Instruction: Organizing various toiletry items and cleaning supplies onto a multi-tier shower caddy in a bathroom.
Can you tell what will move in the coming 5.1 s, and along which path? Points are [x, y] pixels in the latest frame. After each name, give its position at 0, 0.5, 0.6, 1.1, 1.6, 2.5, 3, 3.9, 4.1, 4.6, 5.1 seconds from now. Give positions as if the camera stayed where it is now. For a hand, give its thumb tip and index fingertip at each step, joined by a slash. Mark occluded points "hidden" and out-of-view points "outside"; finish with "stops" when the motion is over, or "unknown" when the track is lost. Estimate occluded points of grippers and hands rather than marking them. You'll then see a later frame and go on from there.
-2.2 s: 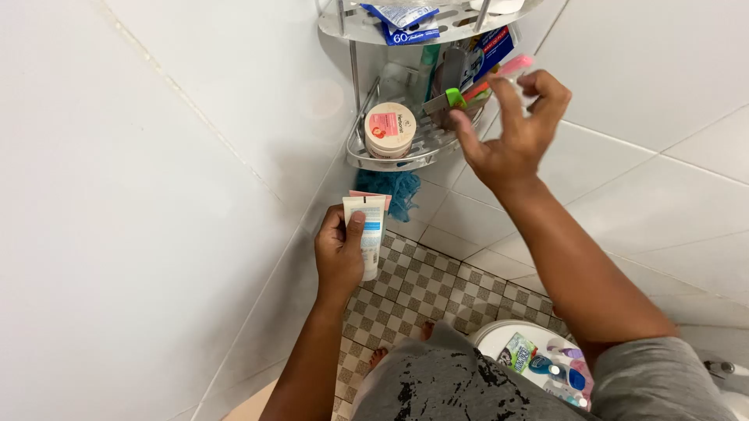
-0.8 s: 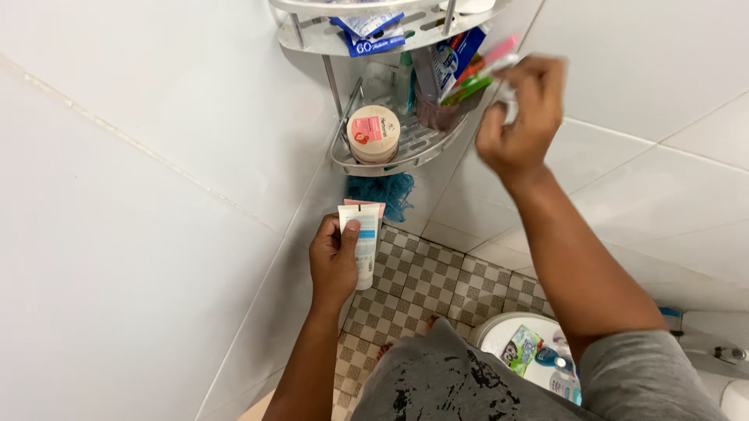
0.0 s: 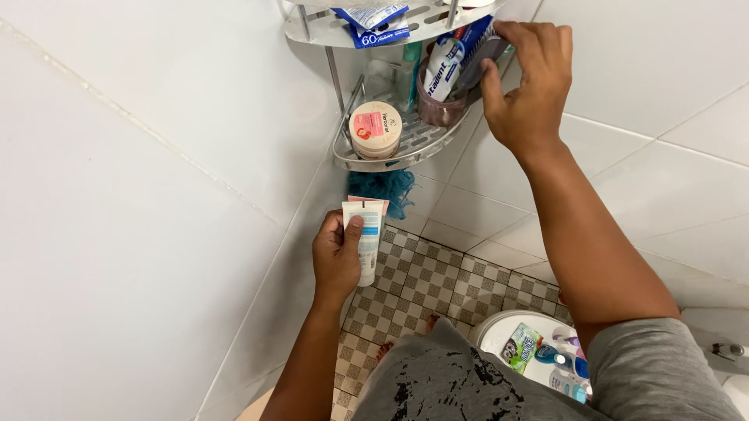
white tube with blue stripe: [364, 240] [366, 242] [368, 242] [370, 246] [368, 250] [363, 254] [375, 250] [411, 225] [415, 225] [402, 235] [393, 244]
pink and grey tube: [385, 208] [387, 210] [388, 210] [389, 213] [387, 218] [382, 222] [397, 220] [436, 195] [439, 195] [425, 204] [415, 213]
grey cleaning brush: [480, 64] [468, 76] [466, 75] [474, 73] [458, 74] [516, 103] [605, 113] [509, 70] [502, 70] hidden hidden
left hand: [358, 217]/[364, 222] [360, 219]/[366, 222] [361, 218]/[367, 222] [364, 223]/[368, 224] [360, 229]/[366, 230] [356, 232]/[362, 232] [368, 222]/[378, 227] [407, 197]/[411, 201] [410, 198]/[415, 201] [394, 209]/[402, 209] [385, 218]/[392, 224]
right hand: [493, 63]/[497, 31] [484, 61]/[490, 51] [473, 63]/[487, 60] [491, 47]/[494, 48] [473, 47]/[477, 47] [521, 95]/[542, 81] [657, 108]/[665, 93] [491, 70]/[521, 36] [488, 77]/[519, 41] [466, 75]/[460, 81] [475, 81]/[475, 76]

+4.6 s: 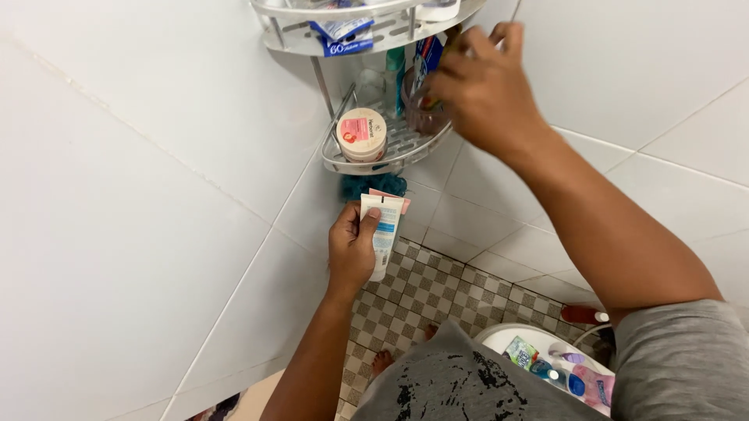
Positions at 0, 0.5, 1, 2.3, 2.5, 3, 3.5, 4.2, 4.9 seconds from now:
white tube with blue stripe: [382, 235] [373, 243] [360, 250] [337, 261] [336, 262] [333, 259] [346, 256] [346, 261] [337, 268]
pink and grey tube: [405, 206] [396, 214] [382, 222] [358, 234] [358, 234] [353, 230] [369, 229] [369, 234] [356, 241]
teal mouthwash bottle: [394, 80] [394, 80] [394, 80] [394, 80] [392, 98] [366, 98] [401, 100] [375, 144] [360, 115]
green toothbrush: [437, 95] [433, 91] [406, 85] hidden hidden hidden hidden [387, 90] [387, 90]
left hand: [375, 209]/[384, 210] [366, 217]/[374, 224] [353, 225]/[360, 230] [328, 235]/[339, 243] [327, 237]/[338, 245] [324, 233]/[335, 243] [342, 230]/[350, 238] [341, 235]/[351, 242] [330, 242]/[340, 252]
right hand: [442, 83]/[437, 88] [445, 88]/[443, 84] [426, 62]/[435, 62] [396, 74]/[416, 48] [380, 60]/[400, 39] [389, 81]/[377, 59] [466, 124]/[484, 101] [442, 139]/[456, 114] [404, 89]/[396, 63]

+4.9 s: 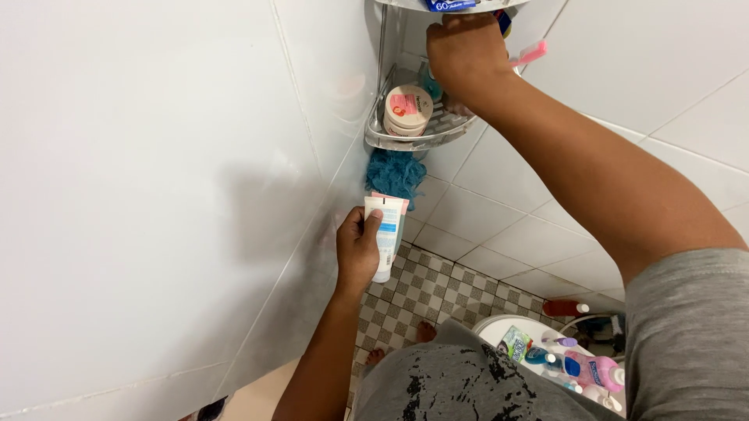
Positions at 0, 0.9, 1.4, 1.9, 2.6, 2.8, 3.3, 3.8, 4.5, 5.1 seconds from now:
white tube with blue stripe: [384, 236] [387, 239] [383, 237] [385, 238] [413, 255] [418, 263] [411, 262] [398, 263] [397, 266] [403, 262]
pink and grey tube: [404, 209] [407, 211] [403, 208] [403, 209] [435, 244] [444, 254] [436, 251] [422, 250] [422, 252] [428, 250]
cream jar with pink label: [407, 110] [407, 110] [401, 111] [405, 109] [436, 195] [430, 205] [409, 212] [391, 211] [391, 213] [399, 211]
teal mouthwash bottle: [429, 80] [441, 80] [457, 59] stops
round metal drain cover: hidden hidden hidden hidden [415, 114] [415, 114] [415, 114] [414, 114] [441, 115] [444, 114]
left hand: [379, 210]/[385, 221] [382, 212]/[388, 218] [379, 210]/[384, 214] [378, 212]/[385, 216] [414, 241]/[419, 247] [420, 253]/[422, 261] [415, 252]/[417, 247] [395, 250]/[400, 251] [396, 251]/[401, 249] [402, 249]/[407, 250]
right hand: [453, 66]/[447, 40] [444, 52]/[453, 34] [430, 127]/[407, 97] [428, 129]/[410, 77] [453, 218]/[434, 172] [443, 230]/[420, 189] [421, 223]/[401, 195] [408, 174]/[407, 138] [411, 183]/[435, 131] [455, 163]/[455, 128]

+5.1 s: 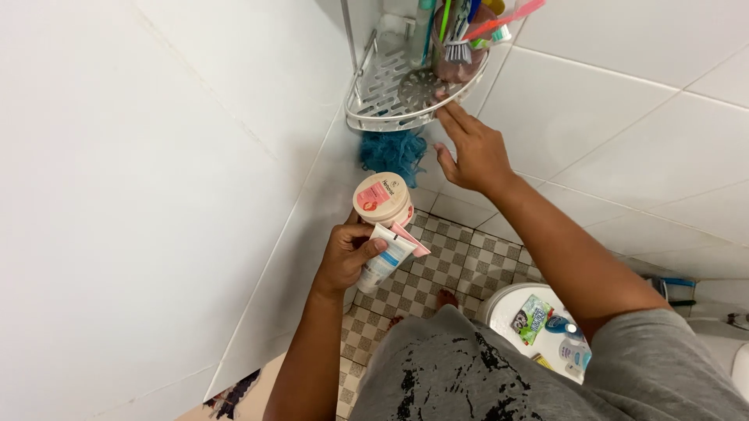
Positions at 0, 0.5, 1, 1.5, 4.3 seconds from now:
white tube with blue stripe: [386, 256] [391, 250] [396, 239] [413, 227] hidden
pink and grey tube: [412, 242] [416, 236] [421, 224] [443, 215] hidden
cream jar with pink label: [383, 199] [386, 194] [387, 185] [419, 167] [385, 102]
left hand: [383, 244]/[391, 241] [390, 238]/[395, 231] [393, 227]/[398, 225] [415, 215]/[422, 211] unknown
right hand: [442, 142]/[438, 103] [441, 131]/[444, 105] [483, 106]/[482, 105] [435, 190]/[414, 150] [498, 105]/[500, 103]

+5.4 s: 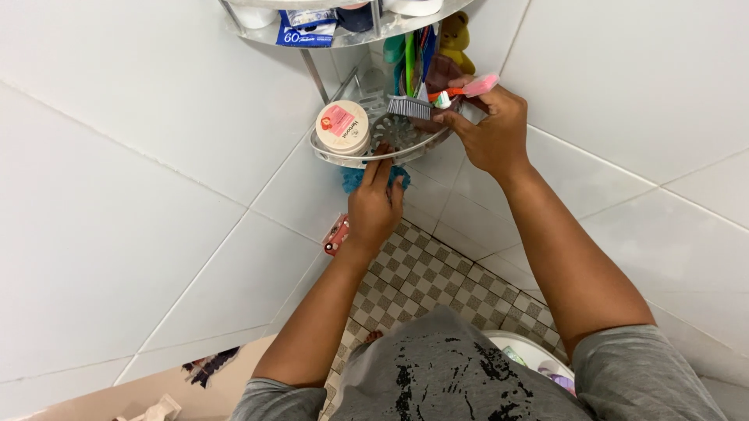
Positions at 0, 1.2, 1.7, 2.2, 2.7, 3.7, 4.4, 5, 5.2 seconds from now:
round metal drain cover: [392, 133] [396, 134] [400, 130] [412, 130] [418, 128] [428, 122] hidden hidden hidden
left hand: [398, 178]/[390, 151] [387, 170]/[395, 154] [394, 166]/[399, 150] [403, 165]/[406, 138] [419, 196]/[415, 161] [404, 203]/[403, 195] [356, 202]/[338, 227] [327, 204]/[318, 191] [320, 233]/[314, 214]
right hand: [439, 113]/[450, 88] [447, 109]/[449, 90] [445, 110]/[448, 92] [442, 111]/[448, 92] [446, 111]/[451, 90] [464, 148]/[471, 129] [461, 139]/[462, 102] [335, 162]/[343, 140] [344, 146]/[350, 132]

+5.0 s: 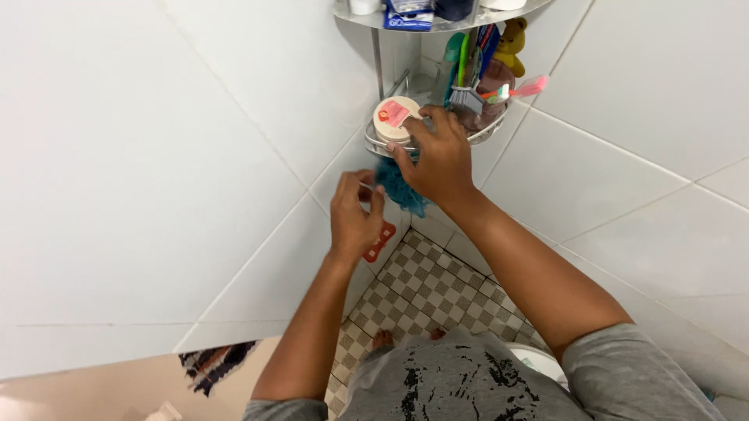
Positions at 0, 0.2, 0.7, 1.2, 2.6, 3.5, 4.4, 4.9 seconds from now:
white tube with blue stripe: hidden hidden hidden hidden outside hidden [355, 212] [369, 202]
pink and grey tube: hidden hidden hidden hidden outside outside [391, 98] [372, 104]
cream jar with pink label: [397, 120] [406, 110] [411, 97] [409, 92] [409, 91] [399, 98] stops
left hand: [381, 188]/[374, 176] [371, 217]/[366, 199] [366, 242]/[365, 225] [372, 236]/[371, 216] [376, 186]/[375, 163] outside [333, 217]/[331, 219] [348, 207]/[345, 215]
right hand: [395, 147]/[406, 126] [401, 134]/[408, 122] [403, 119]/[408, 106] [400, 114]/[406, 99] [390, 134]/[415, 92] outside [390, 120]/[399, 114] outside

